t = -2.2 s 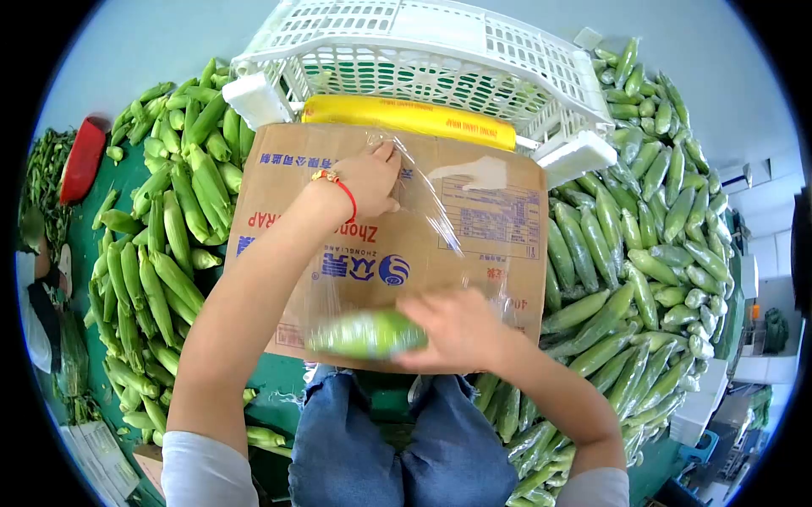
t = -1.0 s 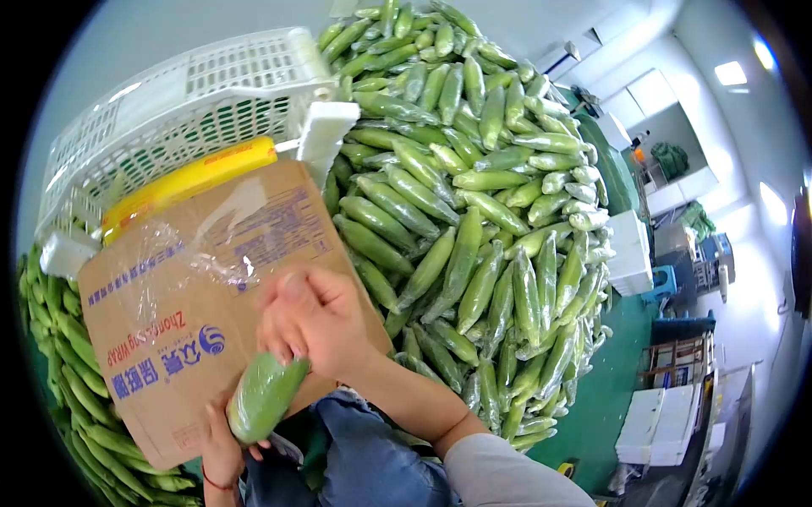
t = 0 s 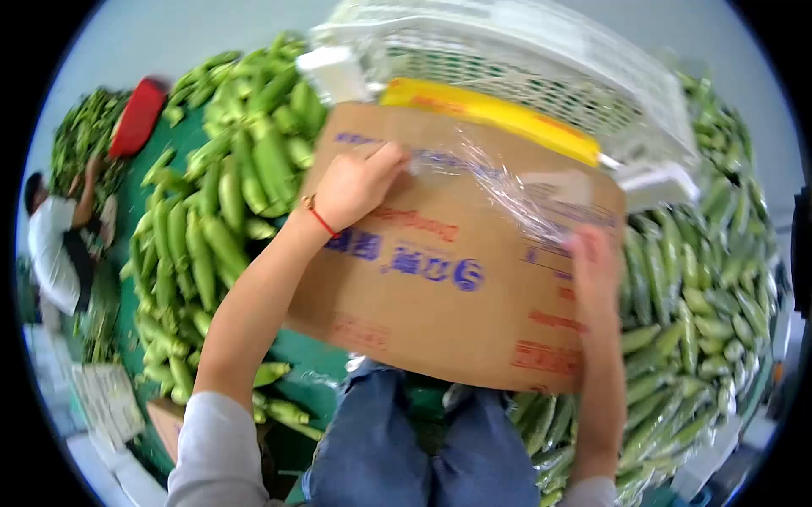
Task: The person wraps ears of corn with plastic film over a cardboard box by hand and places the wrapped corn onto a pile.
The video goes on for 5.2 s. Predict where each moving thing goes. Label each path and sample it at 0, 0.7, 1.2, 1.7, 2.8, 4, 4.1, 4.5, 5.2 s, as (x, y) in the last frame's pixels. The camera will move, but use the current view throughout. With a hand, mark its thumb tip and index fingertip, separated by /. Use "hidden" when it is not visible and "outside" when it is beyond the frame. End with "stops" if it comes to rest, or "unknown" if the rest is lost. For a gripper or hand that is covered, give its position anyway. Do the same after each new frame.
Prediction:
ear of corn: hidden (248, 377) (439, 328) (456, 285) (468, 198) (490, 332) (522, 369) (633, 348) hidden
clear plastic film: (495, 184) (444, 261) (467, 256) (481, 226) (477, 158) (483, 161) (483, 161) (483, 161) (489, 155)
left hand: (392, 171)/(394, 164) (260, 381)/(261, 360) (462, 355)/(497, 334) (401, 342)/(398, 318) (468, 164)/(473, 133) (379, 240)/(400, 248) (400, 282)/(427, 312) (505, 398)/(545, 351) (403, 148)/(412, 134)
right hand: (569, 246)/(574, 236) (547, 379)/(546, 379) (536, 383)/(537, 379) (496, 297)/(524, 268) (481, 226)/(497, 183) (553, 358)/(562, 325) (618, 372)/(610, 350) (682, 363)/(672, 292) (577, 219)/(582, 202)

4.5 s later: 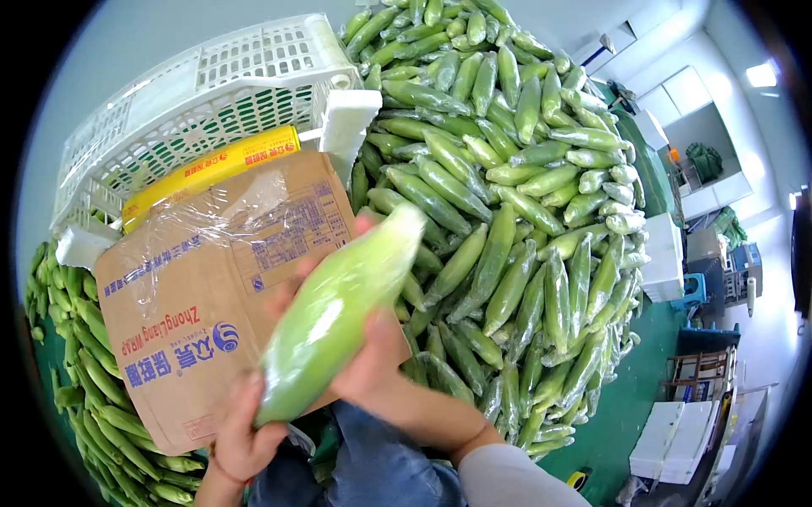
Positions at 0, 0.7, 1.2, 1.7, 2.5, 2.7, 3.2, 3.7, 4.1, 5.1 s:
ear of corn: hidden hidden hidden (166, 492) (216, 356) (209, 356) (221, 376) (223, 409) (229, 407) (386, 375)
clear plastic film: (203, 228) (205, 220) (230, 327) (249, 315) (218, 283) (208, 270) (212, 280) (231, 277) (206, 225) (206, 225)
left hand: (286, 422)/(258, 373) (133, 275)/(130, 261) (210, 474)/(203, 469) (171, 490)/(168, 501) (223, 425)/(181, 396) (129, 352)/(129, 342) (218, 369)/(176, 321) (186, 292)/(170, 239) (197, 392)/(165, 338) (315, 370)/(341, 395)
right hand: (374, 305)/(347, 229) (274, 222)/(268, 205) (381, 359)/(381, 361) (369, 372)/(369, 372) (233, 349)/(234, 315) (221, 341)/(227, 318) (230, 381)/(223, 342) (257, 415)/(228, 374) (257, 375)/(242, 426) (474, 314)/(413, 301)

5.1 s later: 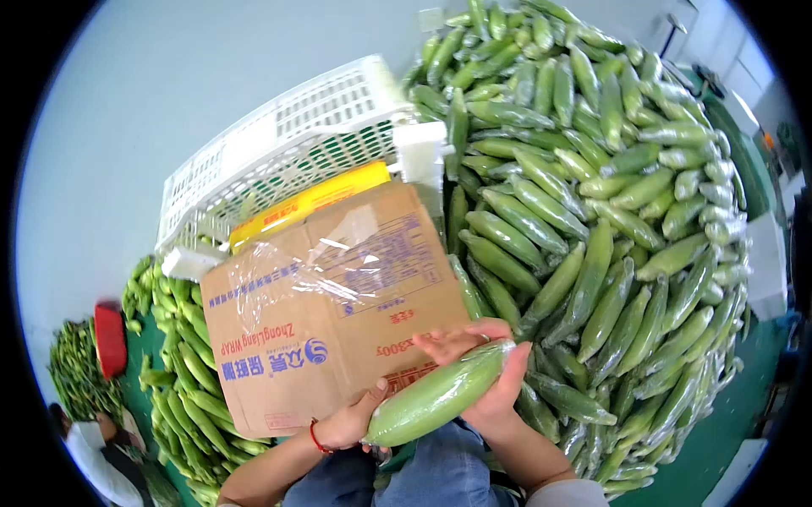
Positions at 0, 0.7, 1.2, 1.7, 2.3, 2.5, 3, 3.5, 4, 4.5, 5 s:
ear of corn: (440, 393) (679, 319) (715, 203) (723, 227) hidden hidden hidden hidden hidden hidden hidden
clear plastic film: (304, 264) (304, 264) (304, 264) (304, 264) (304, 264) (304, 264) (304, 264) (304, 264) (304, 264) (294, 240) (327, 317)
left hand: (382, 380)/(407, 406) (392, 192)/(371, 191) (391, 188)/(374, 193) (294, 342)/(291, 315) (265, 258)/(255, 237) (251, 257)/(239, 235) (246, 260)/(234, 242) (243, 269)/(233, 247) (240, 269)/(227, 253) (233, 276)/(231, 276) (277, 428)/(267, 423)
right hand: (525, 343)/(465, 326) (696, 309)/(705, 292) (713, 215)/(725, 201) (721, 234)/(736, 222) (334, 231)/(335, 201) (329, 217)/(344, 199) (323, 189)/(350, 191) (348, 273)/(349, 243) (343, 224)/(344, 194) (340, 220)/(339, 218) (417, 384)/(415, 381)

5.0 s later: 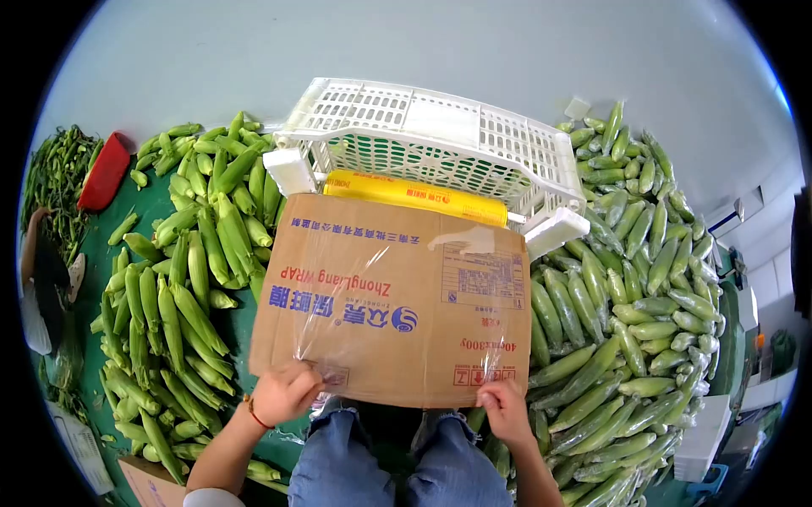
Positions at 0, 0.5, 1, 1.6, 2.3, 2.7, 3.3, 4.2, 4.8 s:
ear of corn: hidden hidden hidden hidden (189, 400) (416, 362) (387, 321) (420, 331) (412, 328)
clear plastic film: (406, 304) (424, 302) (409, 303) (410, 293) (400, 310) (399, 300) (400, 264) stops
left hand: (319, 388)/(314, 379) (455, 248)/(441, 214) (432, 260)/(431, 224) (261, 460)/(243, 455) (187, 396)/(185, 400) (373, 377)/(411, 365) (321, 305)/(326, 299) (395, 317)/(405, 302) (401, 335)/(395, 298)
right hand: (483, 395)/(479, 392) (475, 397)/(470, 394) (472, 393)/(469, 390) (473, 392)/(472, 389) (471, 392)/(470, 391) (472, 401)/(472, 400) (425, 323)/(434, 309) (476, 254)/(483, 233) (459, 315)/(468, 292)

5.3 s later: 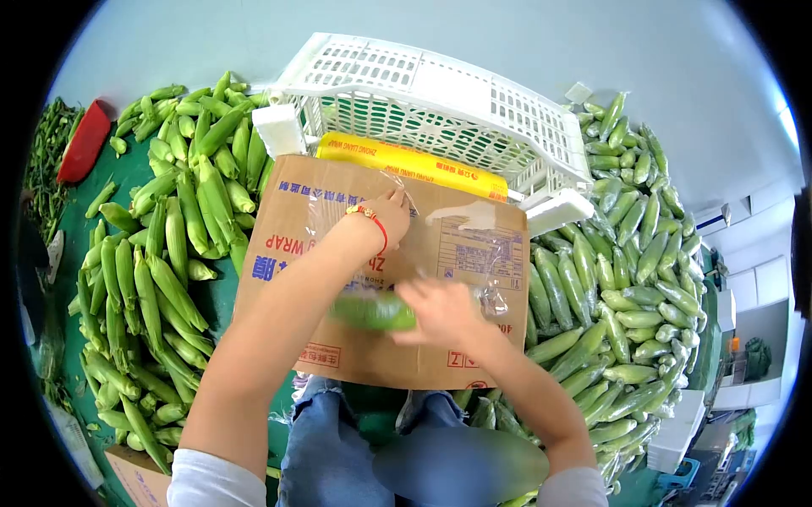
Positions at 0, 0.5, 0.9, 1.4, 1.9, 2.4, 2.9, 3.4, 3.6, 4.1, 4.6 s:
ear of corn: (381, 311) (454, 360) (381, 324) (456, 375) (528, 327) hidden hidden hidden hidden hidden hidden
ear of corn: (148, 302) (148, 302) (148, 302) (148, 302) (148, 302) (148, 302) (148, 302) (148, 302) (148, 302) (150, 295) (420, 339)
clear plastic film: (406, 234) (402, 213) (402, 213) (402, 213) (402, 213) (402, 213) (409, 217) (381, 280) (380, 272) (388, 286) (391, 275)
left hand: (389, 242)/(401, 196) (435, 322)/(460, 279) (330, 230)/(349, 231) (370, 343)/(390, 380) (467, 391)/(484, 332) (332, 365)/(326, 325) (358, 237)/(356, 226) (290, 396)/(293, 391) (243, 390)/(227, 373) (151, 312)/(154, 311) (361, 363)/(388, 334)
right hand: (395, 333)/(407, 293) (459, 341)/(429, 336) (417, 343)/(382, 344) (556, 340)/(559, 311) (495, 346)/(487, 323) (621, 316)/(637, 307) (475, 279)/(481, 270) (478, 373)/(476, 377) (475, 371)/(474, 372) (467, 371)/(467, 376) (473, 390)/(474, 389)

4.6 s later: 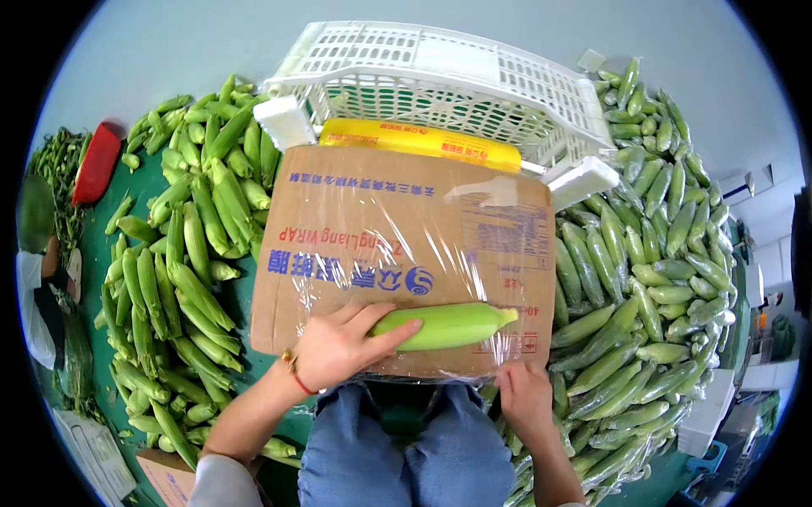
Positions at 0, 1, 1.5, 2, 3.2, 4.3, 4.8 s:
ear of corn: (438, 326) (422, 322) (393, 247) (485, 336) (612, 313) hidden hidden
clear plastic film: (412, 260) (410, 241) (425, 199) (416, 198) (416, 198) (403, 267) (414, 268)
left hand: (382, 353)/(408, 322) (411, 347)/(395, 308) (398, 223)/(414, 183) (447, 277)/(469, 232) (510, 369)/(528, 312) (301, 355)/(301, 348) (223, 294)/(193, 298)
right hand: (501, 377)/(502, 376) (440, 301)/(461, 305) (411, 273)/(417, 231) (492, 365)/(485, 343) (543, 329)/(549, 301) (529, 334)/(528, 336) (510, 357)/(510, 356)

